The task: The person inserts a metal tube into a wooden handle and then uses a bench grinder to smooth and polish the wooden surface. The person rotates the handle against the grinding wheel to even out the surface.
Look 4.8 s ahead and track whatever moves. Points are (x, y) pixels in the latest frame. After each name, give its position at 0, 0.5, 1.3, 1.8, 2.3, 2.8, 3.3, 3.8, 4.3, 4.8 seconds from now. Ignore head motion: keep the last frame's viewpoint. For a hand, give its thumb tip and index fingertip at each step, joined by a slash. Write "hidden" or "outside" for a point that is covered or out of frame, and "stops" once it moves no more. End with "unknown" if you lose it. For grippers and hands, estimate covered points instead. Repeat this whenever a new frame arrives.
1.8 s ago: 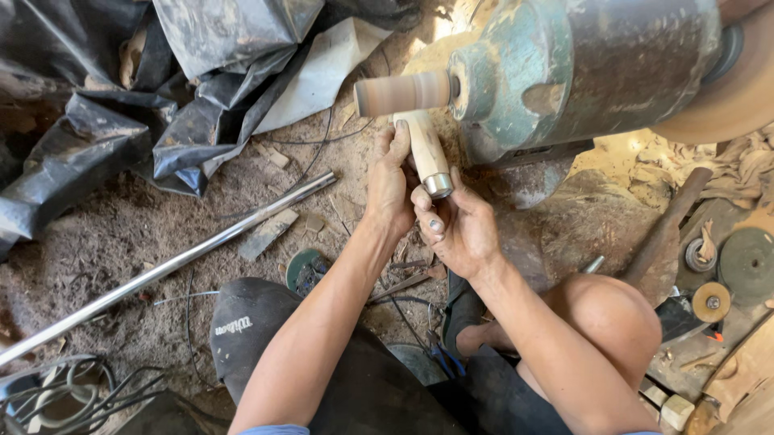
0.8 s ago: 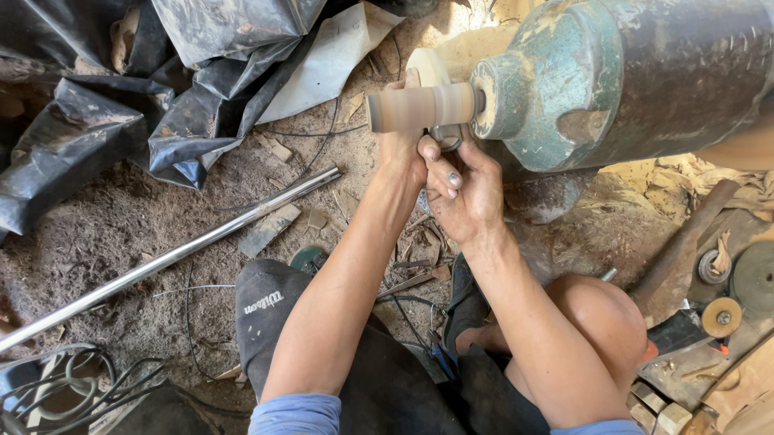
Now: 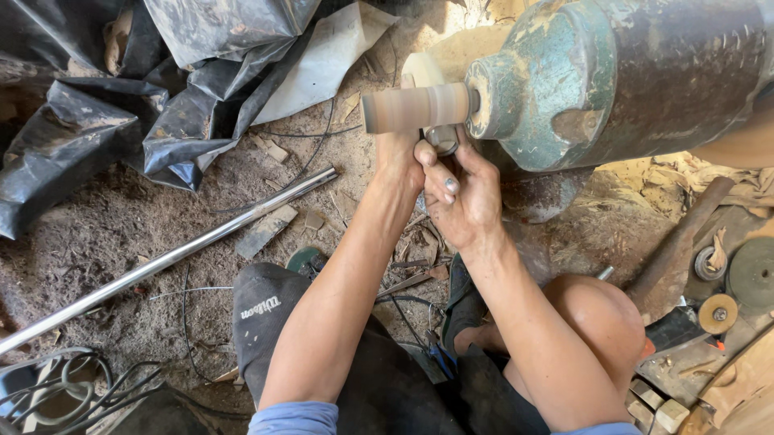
curved wooden handle with metal ferrule: (432, 106) (433, 110) (437, 107) (435, 114) (448, 143) (450, 172) (441, 123) (445, 154) (454, 160) (453, 162)
left hand: (404, 79)/(421, 97) (407, 92)/(426, 99) (412, 84)/(434, 94) (411, 87)/(436, 102) (431, 118)/(442, 106) (429, 147)/(446, 125) (419, 89)/(446, 94) (426, 125)/(444, 112) (439, 140)/(445, 111) (435, 134)/(441, 105)
right hand: (462, 137)/(442, 125) (461, 144)/(443, 136) (467, 130)/(447, 136) (466, 141)/(445, 139) (481, 183)/(441, 183) (480, 218)/(441, 221) (473, 141)/(438, 141) (473, 190)/(439, 186) (479, 203)/(443, 193) (480, 204)/(442, 200)

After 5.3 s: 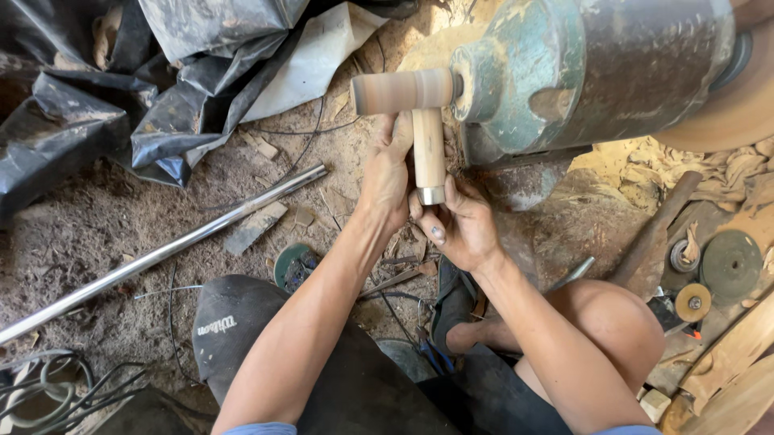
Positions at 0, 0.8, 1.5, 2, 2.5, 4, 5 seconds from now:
curved wooden handle with metal ferrule: (428, 140) (413, 133) (402, 94) (418, 158) (415, 158) (398, 93) (420, 173)
left hand: (407, 113)/(418, 96) (393, 111)/(416, 109) (371, 67)/(395, 70) (395, 131)/(415, 126) (394, 132)/(396, 118) (366, 81)/(381, 100) (398, 147)/(416, 133)
right hand: (457, 174)/(422, 181) (447, 163)/(414, 168) (437, 134)/(412, 138) (452, 187)/(416, 189) (444, 194)/(413, 189) (429, 133)/(406, 123) (443, 223)/(409, 216)

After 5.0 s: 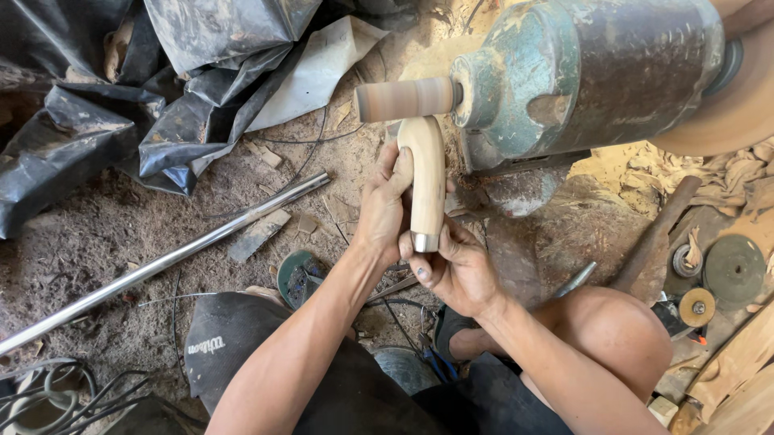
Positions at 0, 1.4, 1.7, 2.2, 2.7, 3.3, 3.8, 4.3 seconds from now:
curved wooden handle with metal ferrule: (428, 176) (398, 95) (401, 93) (410, 157) (420, 173) (405, 117) (399, 94) (402, 105)
left hand: (407, 151)/(424, 137) (368, 80)/(386, 88) (371, 74)/(392, 77) (390, 126)/(406, 118) (402, 143)/(404, 118) (363, 91)/(381, 99) (359, 78)/(383, 83) (360, 86)/(386, 89)
right hand: (450, 226)/(416, 219) (428, 140)/(401, 143) (430, 132)/(403, 134) (432, 194)/(403, 195) (439, 217)/(406, 210) (430, 154)/(408, 147) (427, 143)/(406, 128) (428, 154)/(407, 151)

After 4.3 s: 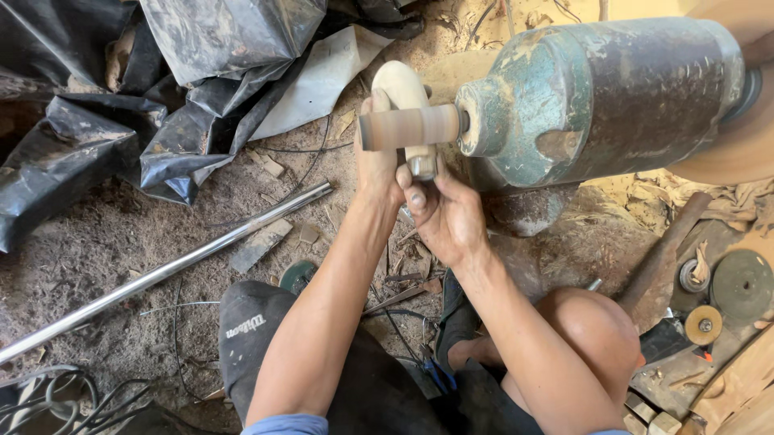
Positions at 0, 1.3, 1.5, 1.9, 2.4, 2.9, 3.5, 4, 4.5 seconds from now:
curved wooden handle with metal ferrule: (414, 111) (416, 116) (414, 102) (409, 96) (424, 138) (436, 171) (433, 159) (428, 142) (428, 147)
left hand: (373, 92)/(397, 95) (363, 89)/(405, 87) (360, 80)/(393, 77) (355, 73)/(398, 69) (373, 102)/(421, 105) (382, 129)/(442, 134) (396, 120)/(441, 134) (390, 106)/(433, 112) (384, 107)/(424, 110)
right hand: (439, 161)/(419, 158) (442, 165)/(420, 159) (440, 156)/(422, 154) (437, 142)/(415, 132) (446, 182)/(416, 177) (460, 213)/(419, 193) (455, 204)/(417, 194) (455, 186)/(414, 174) (448, 190)/(412, 183)

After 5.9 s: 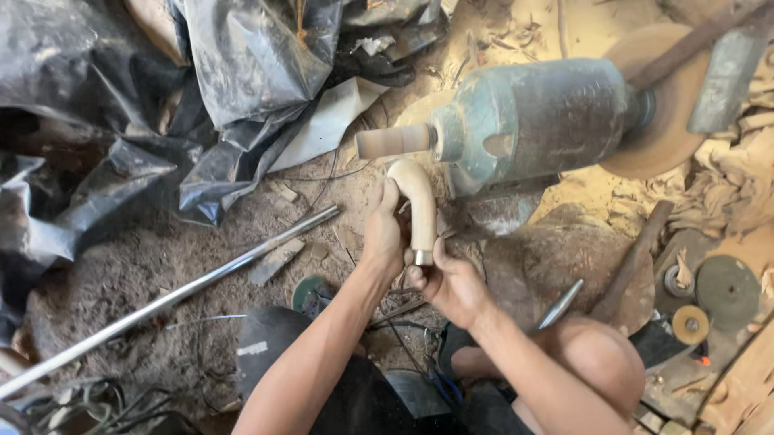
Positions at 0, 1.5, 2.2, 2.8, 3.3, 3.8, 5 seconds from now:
curved wooden handle with metal ferrule: (422, 205) (406, 182) (408, 172) (408, 182) (416, 214) (413, 202) (416, 205)
left hand: (384, 184)/(399, 175) (377, 160)/(387, 152) (371, 152)/(392, 157) (376, 163)/(392, 162) (380, 182)/(404, 178) (382, 165)/(413, 170) (385, 169)/(416, 174)
right hand: (437, 241)/(413, 243) (425, 205)/(396, 205) (427, 196)/(396, 193) (424, 214)/(399, 210) (427, 248)/(401, 246) (428, 233)/(409, 232) (428, 240)/(406, 234)

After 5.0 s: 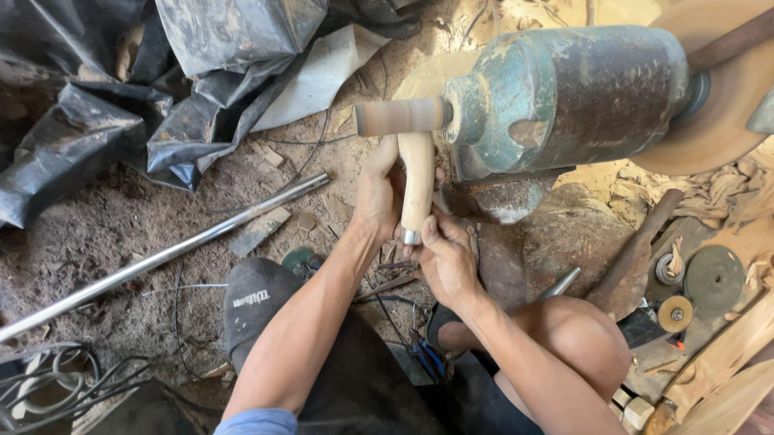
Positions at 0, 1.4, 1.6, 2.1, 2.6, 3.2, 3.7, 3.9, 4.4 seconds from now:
curved wooden handle with metal ferrule: (418, 176) (424, 174) (423, 162) (431, 189) (434, 157) (433, 160) (440, 189) (437, 186) (421, 139)
left hand: (386, 133)/(421, 140) (398, 134)/(423, 133) (406, 125)/(424, 126) (404, 151)/(435, 147) (416, 122)/(434, 119) (412, 119)/(428, 118) (411, 151)/(429, 131) (411, 142)/(428, 125) (388, 94)/(406, 96)
right hand: (430, 217)/(405, 208) (442, 211)/(413, 207) (443, 194)/(416, 194) (446, 231)/(426, 210) (461, 186)/(426, 189) (462, 186)/(430, 189) (468, 219)/(433, 218) (465, 215)/(431, 221) (447, 165)/(417, 163)

